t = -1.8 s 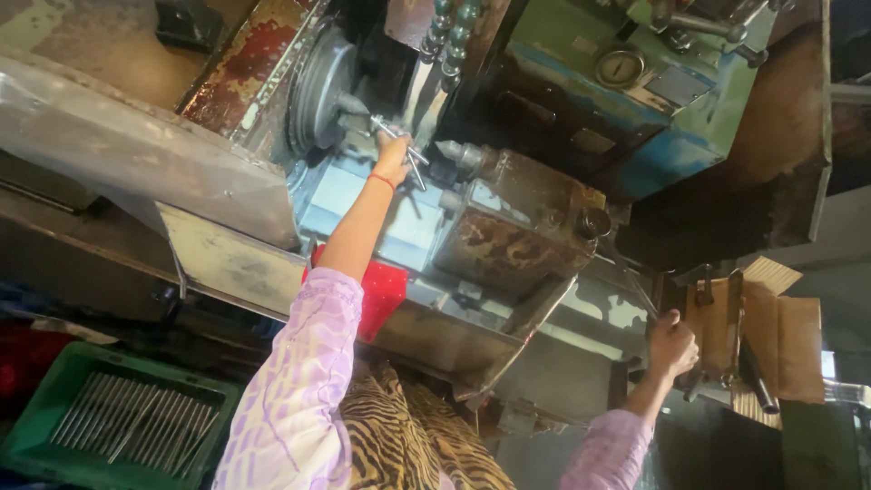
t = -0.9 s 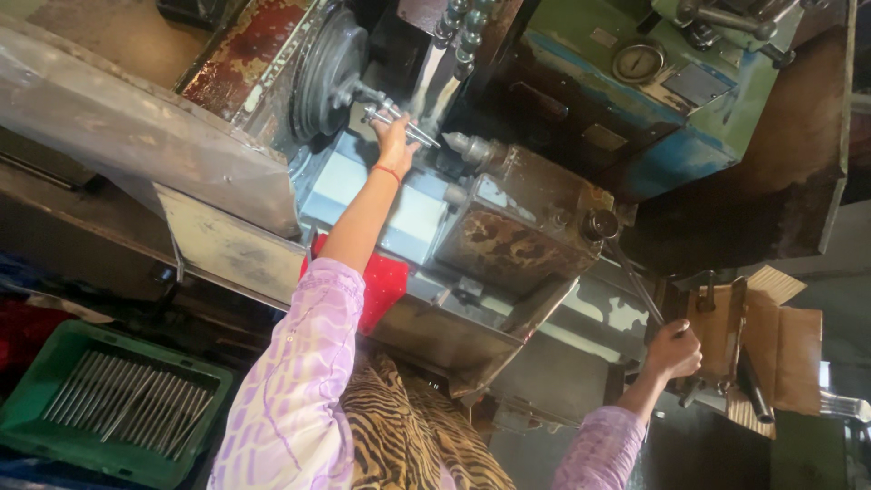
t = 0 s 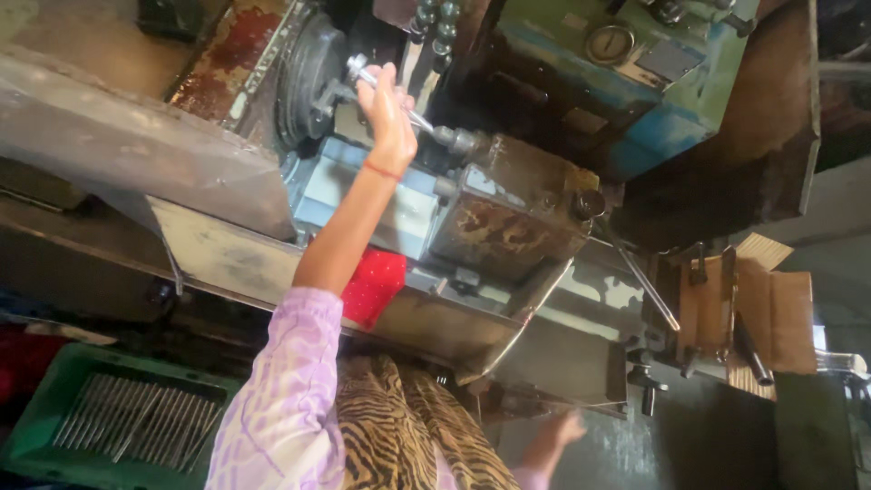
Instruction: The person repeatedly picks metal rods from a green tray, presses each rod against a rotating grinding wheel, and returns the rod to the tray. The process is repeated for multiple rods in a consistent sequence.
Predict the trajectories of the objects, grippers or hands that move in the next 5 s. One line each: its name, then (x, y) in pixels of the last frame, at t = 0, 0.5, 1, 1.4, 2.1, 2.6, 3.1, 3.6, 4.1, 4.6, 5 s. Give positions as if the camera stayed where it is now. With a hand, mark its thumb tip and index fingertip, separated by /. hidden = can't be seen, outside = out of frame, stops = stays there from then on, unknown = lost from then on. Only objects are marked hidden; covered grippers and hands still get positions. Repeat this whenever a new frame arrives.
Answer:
steel rod: (395, 103) (305, 234) (173, 399) (182, 414) (135, 489) (164, 460) (171, 422) (126, 445) (145, 456) outside (78, 473)
ring-shaped driving clamp with screw: (359, 67) (307, 227) (160, 357) (141, 415) outside (127, 466) (118, 441) (124, 437) (145, 453) (144, 480) (76, 473)
ring-shaped driving clamp with screw: (358, 109) (336, 120) hidden hidden hidden hidden hidden hidden hidden hidden hidden
small metal snap gauge: hidden hidden (438, 273) (217, 412) (200, 440) (190, 456) (240, 444) (458, 304) hidden hidden hidden
left hand: (387, 59)/(377, 66) (329, 238)/(322, 253) (151, 349)/(173, 370) (126, 396)/(133, 373) (81, 479)/(76, 465) (104, 440)/(103, 449) (79, 415)/(75, 423) (147, 432)/(129, 436) (166, 433)/(167, 458) (143, 465)/(134, 483) (93, 437)/(102, 462)
right hand: (601, 385)/(579, 381) (553, 383)/(548, 385) (429, 254)/(453, 262) (206, 410)/(215, 407) (179, 435)/(205, 437) (169, 463)/(188, 457) (253, 432)/(252, 429) (441, 287)/(457, 289) (203, 440)/(203, 451) (191, 436)/(187, 447) (112, 468)/(121, 441)

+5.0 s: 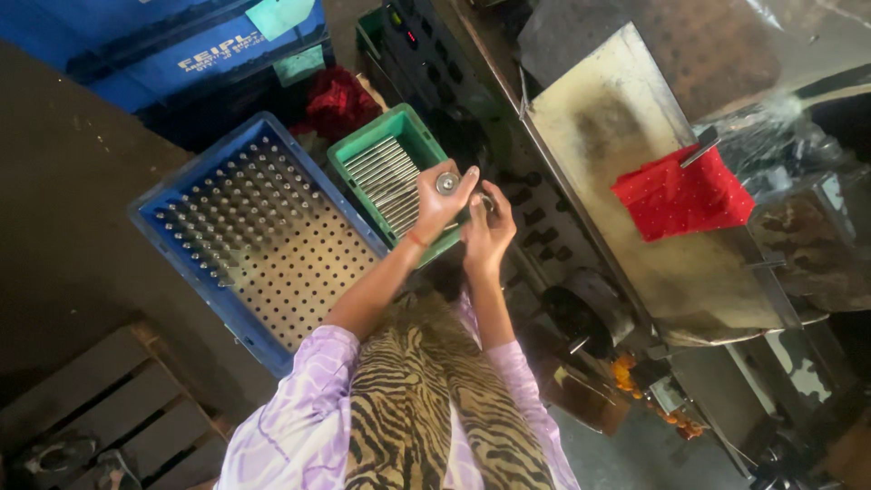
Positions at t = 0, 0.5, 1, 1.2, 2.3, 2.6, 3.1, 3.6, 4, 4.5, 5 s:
steel rod: (446, 184) (409, 183) hidden hidden hidden hidden hidden hidden hidden hidden hidden
steel rod: hidden hidden hidden hidden hidden hidden (306, 189) (453, 210) (519, 229) (522, 235) (658, 222)
ring-shaped driving clamp with screw: (448, 182) (579, 180) (576, 307) (568, 314) (513, 248) (504, 247) (502, 249) (491, 214) (522, 228) (560, 214) (647, 223)
left hand: (476, 167)/(461, 188) (427, 153)/(426, 157) (402, 177)/(403, 180) (422, 172)/(418, 175) (307, 187)/(308, 191) (292, 177)/(291, 188) (318, 185)/(314, 193) (450, 206)/(457, 177) (532, 242)/(534, 220) (579, 235)/(570, 229) (690, 248)/(676, 245)
right hand: (476, 195)/(484, 183) (591, 210)/(593, 205) (586, 326)/(586, 323) (577, 333)/(577, 330) (526, 266)/(528, 261) (518, 267)/(522, 259) (515, 270)/(518, 263) (517, 242)/(515, 232) (552, 256)/(542, 246) (584, 252)/(579, 254) (658, 247)/(650, 241)

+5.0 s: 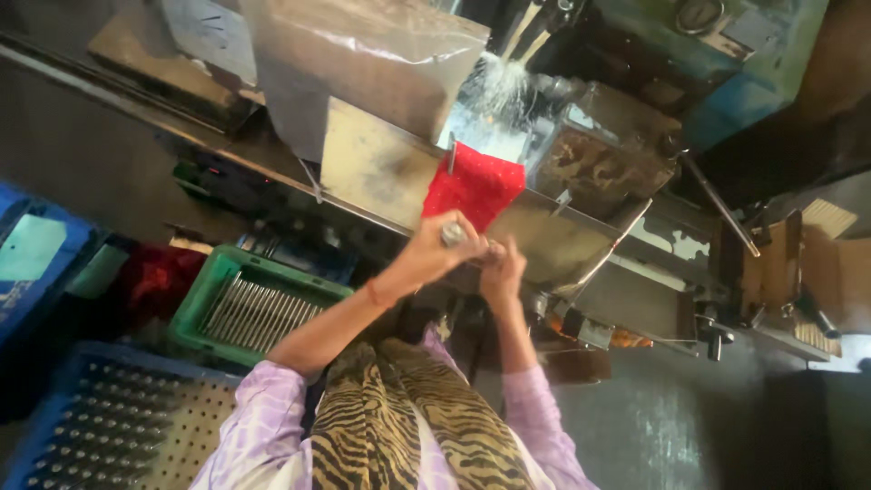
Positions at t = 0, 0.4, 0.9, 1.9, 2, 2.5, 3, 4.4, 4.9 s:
steel rod: hidden (503, 65) (503, 65) (503, 65) (503, 65) (496, 77) (491, 69) (325, 254) (303, 295)
steel rod: (448, 237) (438, 265) (450, 256) (517, 96) (512, 93) (512, 74) (516, 59) hidden hidden
ring-shaped driving clamp with screw: (453, 234) (470, 223) (452, 256) (502, 66) (497, 61) (492, 53) (491, 45) hidden hidden
ring-shaped driving clamp with screw: hidden (481, 49) (481, 49) (481, 49) (481, 49) (473, 58) (470, 55) (324, 255) (302, 296)
left hand: (483, 243)/(474, 245) (493, 228)/(485, 234) (480, 269)/(466, 257) (527, 44)/(516, 43) (520, 40)/(507, 38) (506, 40)/(486, 36) (510, 33)/(484, 28) (340, 239)/(338, 265) (305, 282)/(290, 304)
right hand: (483, 240)/(476, 239) (495, 246)/(504, 241) (480, 275)/(487, 277) (749, 204)/(754, 229) (741, 211)/(743, 237) (740, 217)/(742, 238) (744, 225)/(747, 240) (383, 255)/(376, 269) (323, 271)/(322, 286)

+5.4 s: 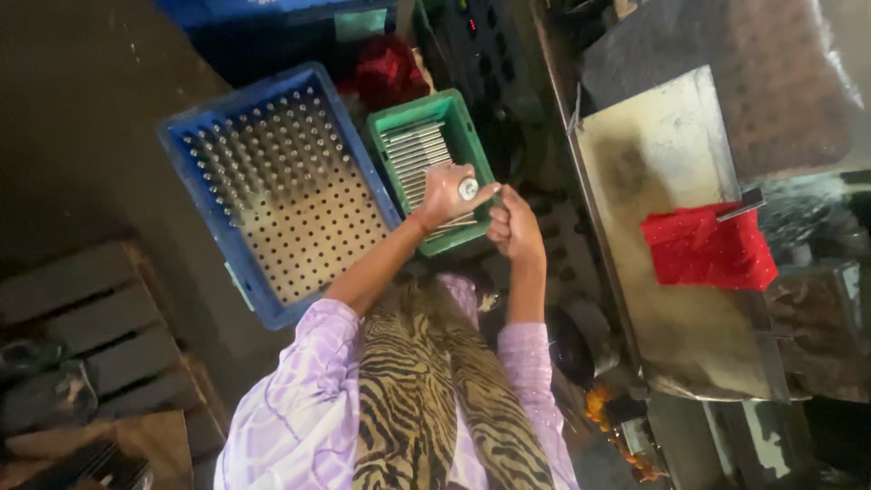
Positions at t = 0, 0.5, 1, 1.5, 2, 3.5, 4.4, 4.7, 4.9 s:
steel rod: (468, 189) (465, 169) (433, 168) hidden hidden hidden hidden hidden hidden
ring-shaped driving clamp with screw: (470, 189) (467, 168) (578, 195) (560, 302) (560, 291) (536, 287) (535, 297) (521, 298) (515, 292)
left hand: (494, 186)/(463, 189) (495, 157)/(484, 179) (429, 136)/(432, 149) (489, 248)/(471, 208) (484, 244)/(463, 225) (477, 225)/(466, 225) (446, 136)/(450, 113) (434, 127)/(434, 127) (437, 134)/(434, 139)
right hand: (505, 182)/(497, 189) (504, 170)/(499, 169) (593, 224)/(593, 221) (571, 320)/(574, 319) (571, 307)/(576, 305) (548, 300)/(553, 298) (543, 312)/(550, 309) (529, 311)/(536, 308) (523, 307)/(529, 304)

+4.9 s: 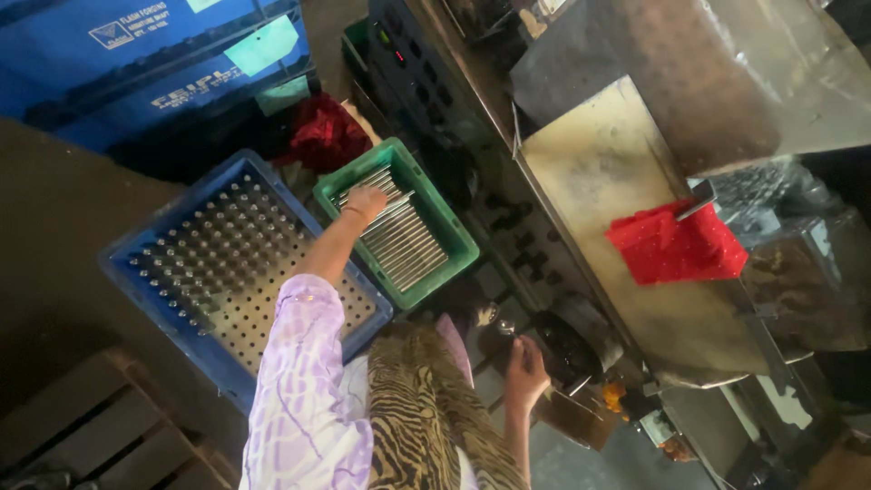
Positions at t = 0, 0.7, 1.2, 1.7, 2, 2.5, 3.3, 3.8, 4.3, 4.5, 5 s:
steel rod: hidden hidden hidden hidden (296, 236) (473, 269) (546, 293) (576, 270) (563, 294) (616, 290) (717, 313)
ring-shaped driving clamp with screw: (506, 327) (509, 332) (492, 317) (483, 305) (481, 308) (497, 274) (554, 296) (588, 274) (629, 282) (635, 295) (749, 322)
left hand: (390, 188)/(388, 193) (395, 193)/(394, 179) (389, 212)/(389, 213) (302, 243)/(300, 238) (308, 230)/(304, 227) (478, 283)/(484, 251) (569, 323)/(574, 301) (612, 302)/(607, 291) (653, 306)/(644, 300) (657, 327)/(650, 309) (766, 344)/(768, 327)
right hand: (517, 339)/(523, 333) (520, 344)/(526, 338) (505, 332)/(512, 325) (497, 319)/(504, 311) (495, 323)/(503, 315) (528, 303)/(523, 292) (578, 325)/(566, 317) (623, 323)/(594, 316) (631, 310)/(638, 319) (640, 331)/(639, 334) (727, 351)/(742, 346)

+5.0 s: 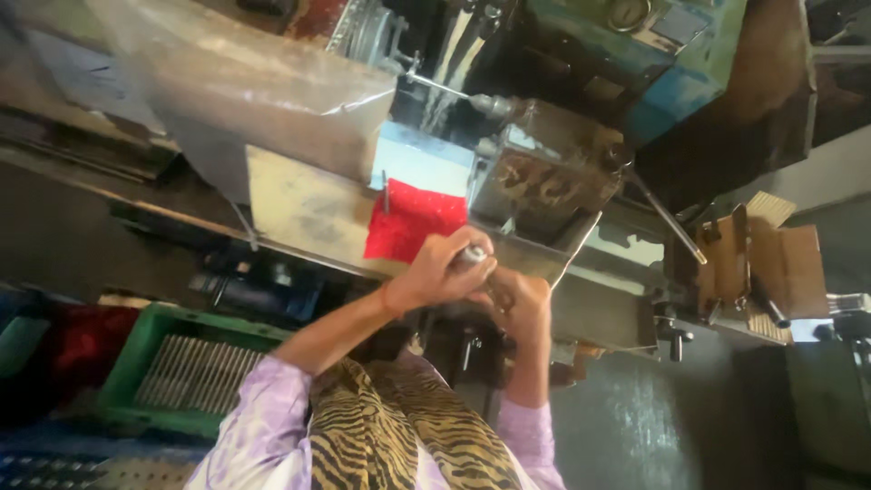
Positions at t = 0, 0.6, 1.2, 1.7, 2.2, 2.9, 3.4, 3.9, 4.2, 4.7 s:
steel rod: (438, 86) (438, 86) (438, 96) (432, 84) (453, 77) (257, 270) (189, 353) (168, 385) (183, 386) (365, 394)
steel rod: (471, 255) (450, 124) (444, 103) (445, 86) (451, 86) (451, 86) hidden hidden hidden hidden
ring-shaped driving clamp with screw: (412, 71) (412, 71) (414, 82) (410, 79) (430, 29) (258, 265) (152, 339) (135, 375) (149, 379) (331, 378)
ring-shaped driving clamp with screw: (474, 253) (436, 89) (426, 74) (421, 69) hidden hidden hidden hidden hidden hidden
small metal snap gauge: hidden hidden hidden hidden hidden (513, 212) (267, 472) (254, 460) (290, 479) (428, 430)
left hand: (488, 264)/(482, 250) (458, 68)/(440, 63) (440, 60)/(422, 61) (437, 52)/(417, 53) (445, 32)/(449, 44) (266, 248)/(277, 271) (130, 336)/(133, 324) (110, 372)/(112, 360) (120, 374)/(122, 363) (329, 370)/(321, 352)
right hand: (481, 285)/(492, 271) (702, 211)/(704, 233) (716, 219)/(704, 236) (700, 229)/(693, 241) (591, 324)/(585, 327) (502, 204)/(523, 210) (269, 454)/(268, 457) (260, 448)/(254, 453) (289, 451)/(287, 467) (428, 418)/(415, 416)

